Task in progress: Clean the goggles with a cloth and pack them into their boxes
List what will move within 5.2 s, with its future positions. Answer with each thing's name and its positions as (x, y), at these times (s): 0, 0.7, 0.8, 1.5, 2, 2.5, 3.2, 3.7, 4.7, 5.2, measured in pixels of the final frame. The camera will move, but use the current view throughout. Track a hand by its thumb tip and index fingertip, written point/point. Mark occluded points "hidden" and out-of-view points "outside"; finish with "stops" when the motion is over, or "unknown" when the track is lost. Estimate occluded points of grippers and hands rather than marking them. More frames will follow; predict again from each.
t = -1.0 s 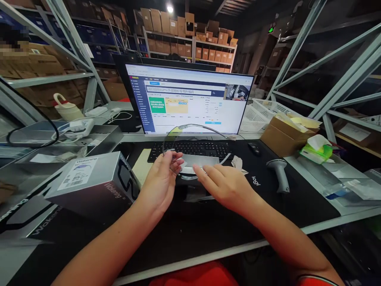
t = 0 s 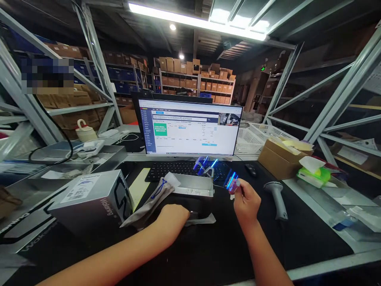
clear goggles with tinted lens: (217, 172) (217, 169) (227, 165) (227, 167) (225, 171) (219, 170) (185, 213) (180, 218) (210, 190) (208, 206)
gray drawstring pouch: (152, 200) (152, 200) (152, 200) (152, 200) (152, 200) (152, 200) (152, 200) (152, 200) (156, 202) (160, 215)
white protective sleeve: (201, 220) (169, 197) (160, 204) (154, 215) (159, 218) (156, 217) (138, 204) (153, 223) hidden hidden
left hand: (176, 222)/(181, 224) (162, 197)/(171, 194) (156, 191)/(166, 185) (171, 202)/(169, 201) (174, 209)/(179, 208) (172, 207)/(174, 206) (149, 206)/(154, 199) (156, 221)/(165, 221) (169, 185)/(164, 190) (167, 242)/(171, 236)
right hand: (236, 184)/(231, 183) (230, 185)/(232, 183) (230, 182)/(232, 183) (223, 189)/(226, 189) (220, 190)/(223, 191) (217, 193)/(218, 193) (211, 209)/(205, 208) (200, 210)/(199, 214) (229, 182)/(227, 184) (225, 190)/(224, 191)

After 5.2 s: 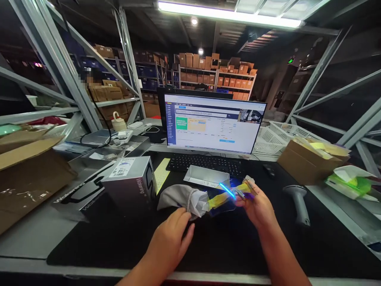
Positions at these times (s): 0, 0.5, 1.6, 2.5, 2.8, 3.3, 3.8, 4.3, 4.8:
clear goggles with tinted lens: (227, 197) (223, 201) (197, 219) (193, 226) (191, 220) (190, 226) (175, 231) (188, 231) (192, 216)
gray drawstring pouch: (183, 199) (179, 199) (175, 207) (176, 214) (171, 202) (173, 202) (154, 216) (174, 219) (166, 211)
left hand: (190, 223)/(192, 218) (193, 210)/(188, 215) (170, 205)/(172, 213) (180, 199)/(184, 199) (167, 226)/(163, 220) (174, 214)/(176, 224) (146, 237)/(145, 256) (166, 230)/(161, 239) (174, 228)/(169, 245)
right hand: (247, 185)/(244, 186) (244, 201)/(240, 202) (218, 229)/(205, 228) (208, 232)/(199, 233) (202, 232)/(196, 237) (195, 252)/(188, 251) (195, 247)/(187, 256) (209, 238)/(204, 249) (203, 222)/(198, 234)

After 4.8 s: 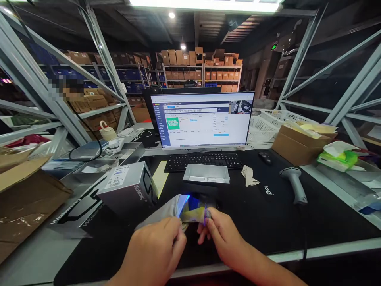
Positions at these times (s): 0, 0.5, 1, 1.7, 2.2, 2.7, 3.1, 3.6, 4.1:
clear goggles with tinted lens: (194, 213) (201, 213) (197, 213) (190, 206) (184, 199) (191, 208) (181, 208) (187, 210) hidden
gray drawstring pouch: (167, 213) (182, 208) (183, 197) (180, 196) (178, 197) (180, 203) (176, 203) (181, 204) (185, 207)
left hand: (178, 228)/(174, 245) (181, 225)/(179, 238) (182, 218)/(176, 238) (177, 214)/(176, 232) (167, 202)/(167, 219) (181, 212)/(180, 230) (181, 212)/(172, 227) (180, 220)/(176, 214) (178, 257)/(161, 270)
right hand: (205, 217)/(202, 229) (217, 217)/(211, 224) (209, 216)/(203, 212) (195, 201)/(193, 199) (187, 209)/(189, 203) (203, 215)/(204, 214) (195, 208)/(198, 212) (207, 196)/(209, 205) (224, 181)/(228, 178)

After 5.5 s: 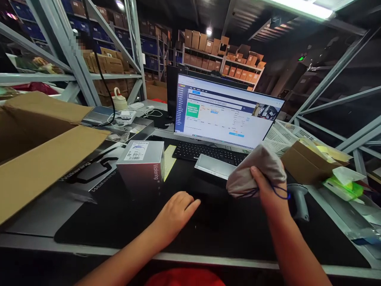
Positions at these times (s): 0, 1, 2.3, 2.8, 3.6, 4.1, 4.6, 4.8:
gray drawstring pouch: (256, 173) (201, 202) (208, 204) (207, 205) (197, 215) hidden hidden hidden
black zippered goggle case: (210, 208) (203, 220) (209, 204) (206, 205) (195, 214) (198, 215) (205, 217) (210, 231)
left hand: (188, 209)/(199, 203) (198, 225)/(193, 219) (195, 223)/(195, 208) (199, 223)/(200, 216) (186, 235)/(180, 212) (176, 218)/(176, 223) (200, 203)/(199, 215) (214, 205)/(217, 213)
right hand: (249, 169)/(255, 160) (209, 214)/(202, 200) (217, 229)/(222, 212) (221, 226)/(221, 218) (205, 237)/(198, 191) (214, 227)/(201, 198) (204, 220)/(197, 198) (201, 214)/(196, 197)

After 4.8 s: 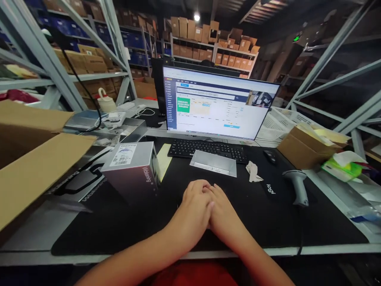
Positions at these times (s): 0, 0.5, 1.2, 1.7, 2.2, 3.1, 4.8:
black zippered goggle case: (208, 228) (201, 214) (206, 212) (224, 212) (276, 209) hidden (228, 173)
silver inner box tray: (214, 163) (214, 163) (214, 163) (214, 163) (215, 162) (200, 201) (224, 178)
silver outer box with goggle print: (132, 171) (132, 171) (132, 171) (132, 171) (132, 171) (132, 171) (163, 155)
left hand: (211, 201)/(214, 210) (198, 215)/(202, 195) (196, 224)/(199, 189) (197, 224)/(218, 190) (209, 172)/(206, 162) (198, 216)/(196, 221) (145, 151)/(141, 155)
right hand: (199, 211)/(193, 194) (207, 213)/(200, 211) (235, 236)/(223, 228) (245, 188)/(236, 179) (301, 218)/(318, 197) unknown

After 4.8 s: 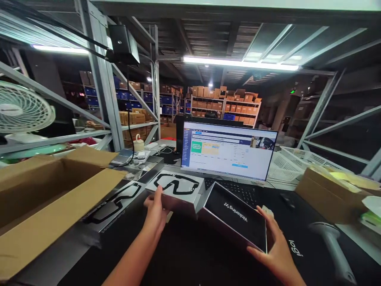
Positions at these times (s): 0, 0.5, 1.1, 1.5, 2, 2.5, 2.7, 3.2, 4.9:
silver inner box tray: (233, 222) (233, 220) (229, 228) (233, 221) (243, 226) (237, 241) (236, 245) hidden (200, 240)
silver outer box with goggle print: (176, 191) (172, 193) (177, 200) (182, 200) (191, 204) (206, 222) (207, 228) (206, 220) (157, 253)
left hand: (162, 186)/(158, 190) (157, 189)/(156, 191) (163, 194)/(157, 199) (174, 198)/(163, 202) (182, 202)/(176, 203) (191, 213)/(193, 214) (186, 217)/(185, 220) (160, 244)/(147, 222) (124, 262)/(129, 244)
right hand: (248, 241)/(258, 208) (252, 243)/(261, 210) (252, 252)/(251, 211) (243, 240)/(256, 206) (275, 244)/(270, 212) (251, 285)/(253, 216) (224, 273)/(245, 218) (217, 241)/(227, 212) (207, 235)/(205, 214)

